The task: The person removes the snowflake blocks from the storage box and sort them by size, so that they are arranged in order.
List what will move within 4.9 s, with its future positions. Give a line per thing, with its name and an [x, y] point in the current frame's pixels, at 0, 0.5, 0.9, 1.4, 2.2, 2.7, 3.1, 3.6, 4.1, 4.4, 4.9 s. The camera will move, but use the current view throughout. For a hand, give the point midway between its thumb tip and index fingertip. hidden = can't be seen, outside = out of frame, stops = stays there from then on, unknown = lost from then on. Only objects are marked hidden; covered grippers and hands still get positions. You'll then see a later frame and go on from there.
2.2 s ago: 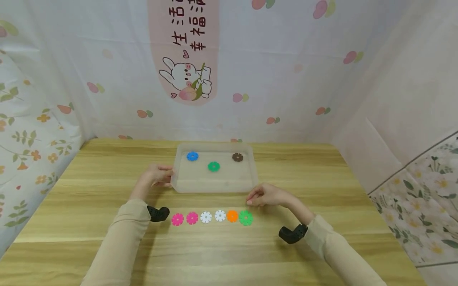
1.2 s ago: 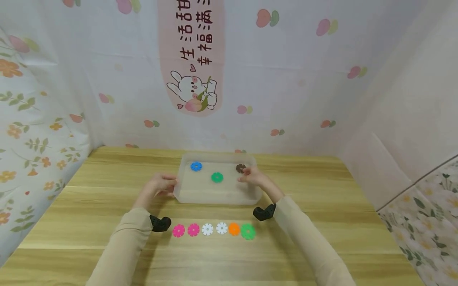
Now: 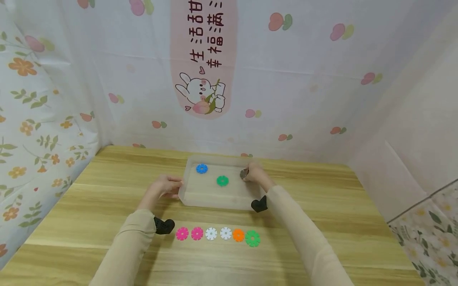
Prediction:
brown snowflake block: [244, 173] [245, 174] [247, 178] [251, 183] [269, 204] [273, 233] [272, 236] stops
right hand: [247, 176] [249, 175] [251, 178] [255, 182] [274, 203] [279, 231] [277, 234] [276, 216] [261, 189] [248, 184] [227, 177]

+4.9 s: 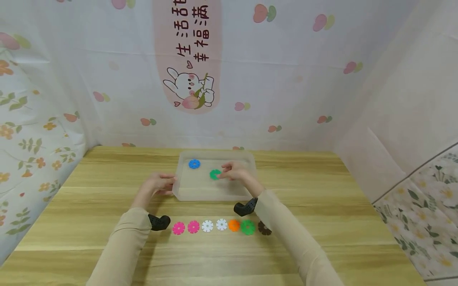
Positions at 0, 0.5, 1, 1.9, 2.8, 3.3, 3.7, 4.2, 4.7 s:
dark green snowflake block: [215, 175] [215, 174] [217, 176] [235, 181] [273, 207] [282, 222] stops
right hand: [220, 172] [217, 176] [220, 176] [239, 179] [277, 204] [284, 220] [283, 217] [268, 196] [232, 177]

